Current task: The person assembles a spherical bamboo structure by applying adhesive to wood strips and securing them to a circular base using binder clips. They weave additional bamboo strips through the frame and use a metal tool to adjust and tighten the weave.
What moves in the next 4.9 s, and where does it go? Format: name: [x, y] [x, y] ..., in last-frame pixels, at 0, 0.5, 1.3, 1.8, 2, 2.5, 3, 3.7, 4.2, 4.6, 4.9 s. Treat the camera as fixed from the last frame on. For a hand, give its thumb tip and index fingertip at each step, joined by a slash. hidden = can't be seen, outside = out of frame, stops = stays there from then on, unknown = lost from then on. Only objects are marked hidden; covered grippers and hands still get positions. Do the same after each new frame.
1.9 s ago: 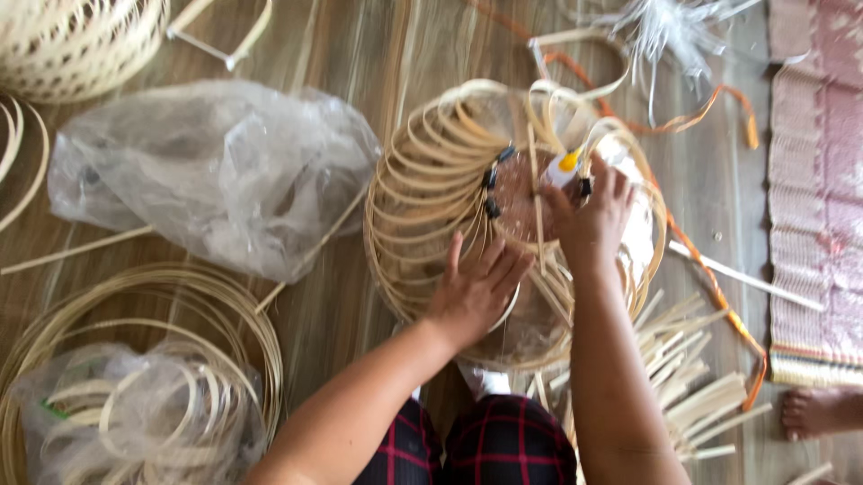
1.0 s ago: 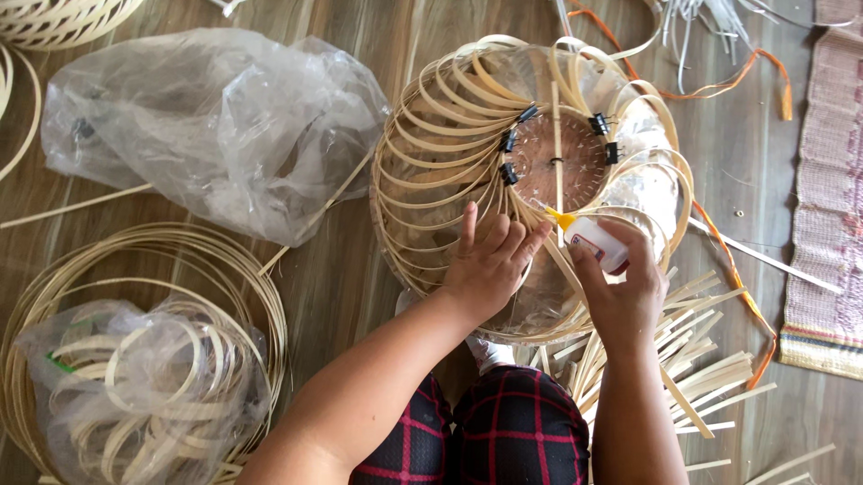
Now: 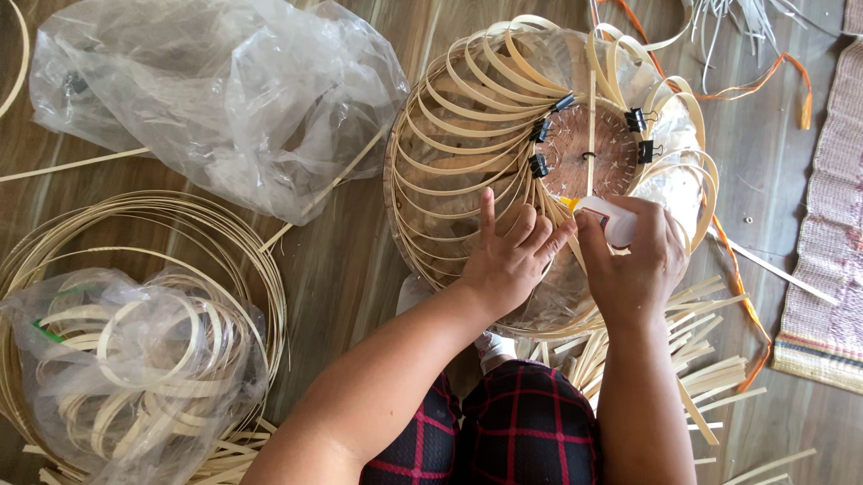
white glue bottle with yellow nozzle: [605, 218] [615, 227] [610, 223] [658, 225] [659, 174] [559, 126] [568, 119] stops
black binder clip: [646, 151] [646, 151] [646, 151] [646, 151] [646, 151] [638, 149] [632, 148] [546, 192] [542, 192] [558, 186] [558, 186]
left hand: [551, 255]/[572, 221] [547, 256]/[572, 218] [549, 252]/[575, 219] [544, 259]/[571, 218] [548, 250]/[573, 210] [531, 262]/[566, 223] [528, 251]/[569, 216] [535, 257]/[563, 217] [537, 259]/[557, 222] [536, 256]/[561, 221] [545, 272]/[562, 222]
right hand: [583, 214]/[613, 203] [596, 221]/[625, 215] [586, 213]/[613, 209] [660, 217]/[662, 211] [665, 207]/[663, 173] [559, 143]/[588, 115] [631, 163]/[664, 153] [559, 195]/[567, 189] [541, 191]/[554, 182] [593, 247]/[604, 223] [586, 352]/[592, 334]

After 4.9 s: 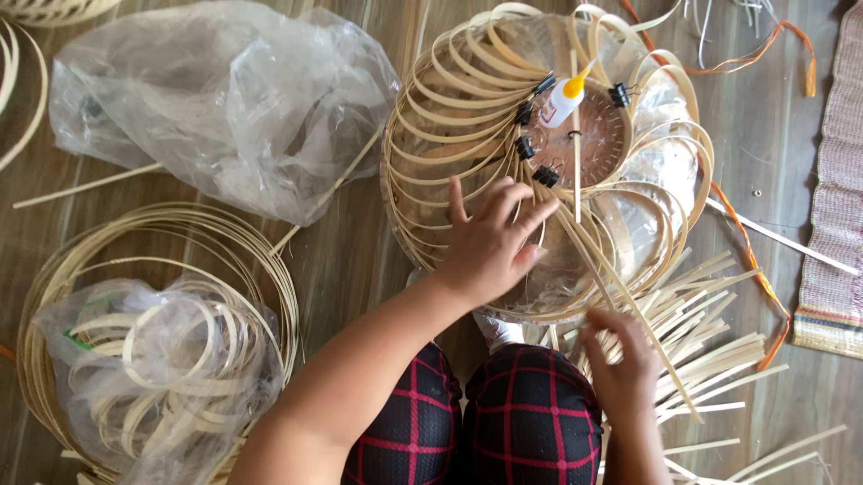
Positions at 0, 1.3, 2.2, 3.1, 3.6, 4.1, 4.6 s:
round bamboo frame on circular base: [547, 162] [547, 162] [570, 147] [581, 152] [581, 152] [569, 183] [568, 183]
metal knife with dark handle: hidden hidden hidden [596, 359] [651, 343] [592, 306] [558, 290]
left hand: [540, 250]/[553, 198] outside/[636, 453] [397, 231]/[406, 222] [511, 255]/[520, 241] [490, 257]/[495, 236] [464, 244]/[471, 224] [489, 249]/[494, 225]
right hand: [586, 327]/[592, 309] [568, 334]/[559, 324] [619, 288]/[605, 282] [558, 367]/[569, 365] [574, 330]/[587, 324] [544, 301]/[556, 296] [521, 284]/[531, 284]

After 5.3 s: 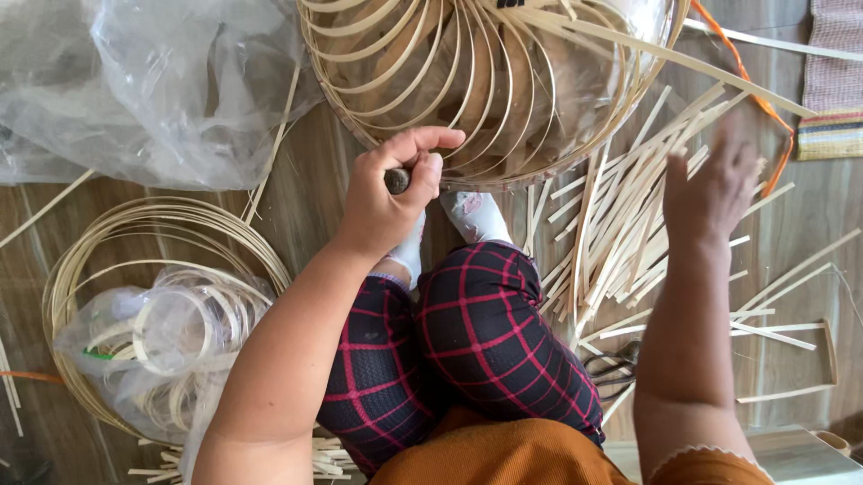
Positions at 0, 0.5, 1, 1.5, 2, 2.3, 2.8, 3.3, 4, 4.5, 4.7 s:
round bamboo frame on circular base: [488, 57] [499, 63] [500, 62] [503, 56] [503, 56] [503, 56] [516, 54] [504, 70] [499, 69] stops
metal knife with dark handle: [399, 178] [396, 159] [465, 208] [533, 192] [620, 209] [571, 235] [559, 240] stops
left hand: [438, 159]/[459, 140] [431, 129]/[443, 99] [513, 211]/[530, 175] [548, 238]/[551, 142] [487, 178]/[491, 132] [469, 175]/[479, 133] [467, 174]/[470, 132] [461, 179]/[464, 136] [482, 228]/[489, 192] [467, 237]/[482, 184] [467, 231]/[481, 185]
right hand: [672, 158]/[702, 130] [502, 177]/[517, 173] [497, 177]/[512, 168] [494, 183]/[498, 153] [573, 202]/[577, 192] [553, 233]/[571, 231] [703, 145]/[708, 159] [530, 178]/[538, 176] [515, 186]/[520, 185] [516, 178]/[526, 171] [514, 179]/[521, 171]

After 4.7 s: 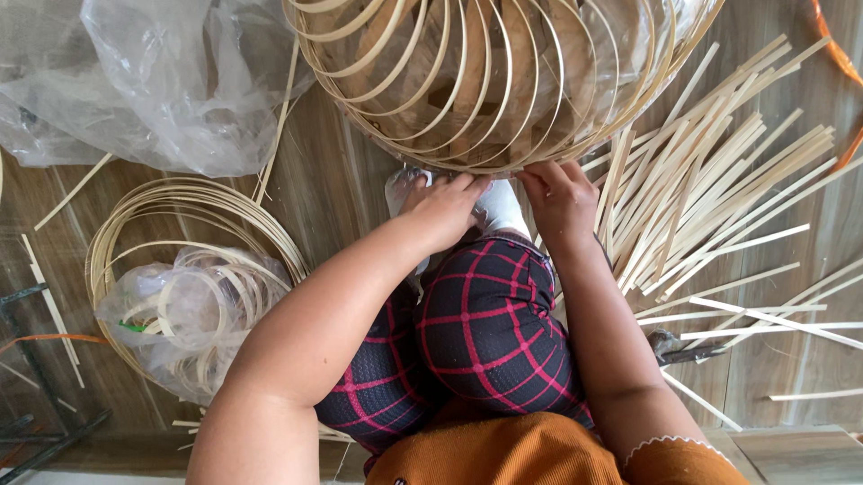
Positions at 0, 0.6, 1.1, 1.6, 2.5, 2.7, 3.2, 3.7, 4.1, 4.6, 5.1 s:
round bamboo frame on circular base: [499, 54] [503, 48] [491, 48] [502, 16] outside outside outside [460, 1] [463, 5] outside outside
small bunch of flat bamboo strips: hidden hidden hidden hidden hidden hidden hidden hidden hidden [639, 222] [688, 186]
left hand: [472, 226]/[488, 177] [465, 225]/[482, 180] [454, 228]/[461, 175] [447, 194]/[447, 168] [481, 186]/[423, 93] [467, 177]/[400, 84] [401, 155]/[328, 60] [401, 157]/[368, 68] [380, 137]/[389, 64] [351, 129]/[391, 64] [354, 133]/[382, 65]
right hand: [519, 173]/[528, 165] [549, 172]/[559, 159] [506, 187]/[503, 172] [618, 142]/[622, 128] [659, 23]/[689, 1] [643, 74]/[674, 48] [534, 211]/[559, 165] [588, 220]/[609, 204] [571, 233]/[589, 219] [608, 233]/[630, 224] [654, 235]/[659, 227]

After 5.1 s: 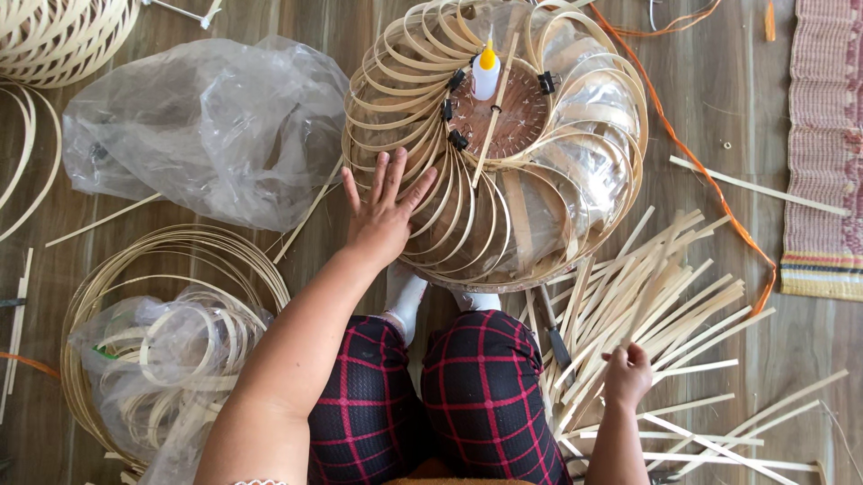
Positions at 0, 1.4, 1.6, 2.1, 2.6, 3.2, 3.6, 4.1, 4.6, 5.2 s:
small bunch of flat bamboo strips: [645, 307] [525, 278] [531, 275] [518, 296] [539, 286] [556, 261] [547, 250] [557, 242] [558, 231] [572, 235]
left hand: [395, 213]/[433, 170] [490, 227]/[494, 203] [494, 225]/[498, 219] [486, 217]/[494, 213] [490, 218]/[500, 205] [494, 246]/[506, 210] [487, 240]/[499, 206] [491, 242]/[501, 199] [476, 221]/[477, 176] [505, 246]/[508, 192]
right hand: [619, 345]/[623, 340] [538, 316]/[541, 313] [547, 315]/[549, 311] [604, 311]/[600, 307] [575, 319]/[574, 310] [553, 266]/[547, 257] [543, 254]/[537, 246] [551, 245]/[553, 240] [553, 228]/[554, 218] [568, 231]/[561, 208]

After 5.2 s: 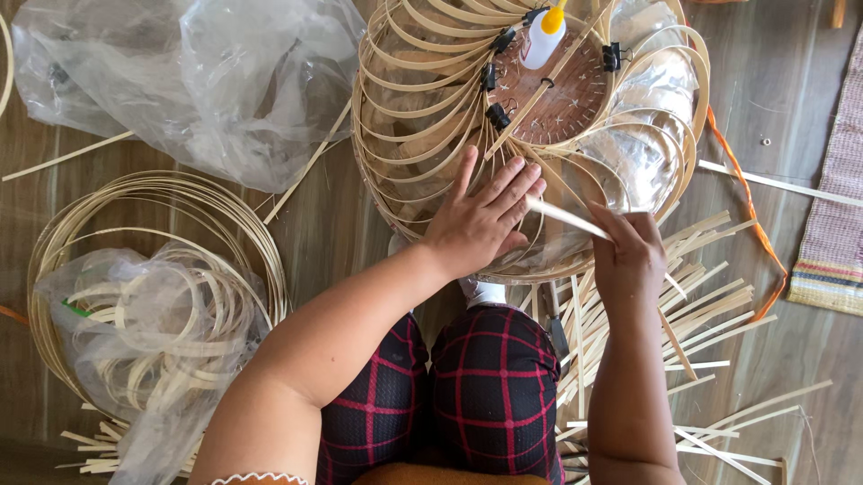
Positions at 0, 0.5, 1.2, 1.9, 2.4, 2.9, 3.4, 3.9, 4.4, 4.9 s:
small bunch of flat bamboo strips: [604, 237] [600, 231] [597, 228] [628, 228] [630, 225] [629, 224] stops
right hand: [600, 232]/[597, 206] [592, 215]/[587, 192] [586, 214]/[585, 191] [617, 205]/[613, 190] [609, 199]/[599, 178] [609, 198]/[600, 178] [609, 201]/[599, 178] [609, 201]/[598, 181] [607, 200]/[598, 179] [583, 163]/[584, 161]

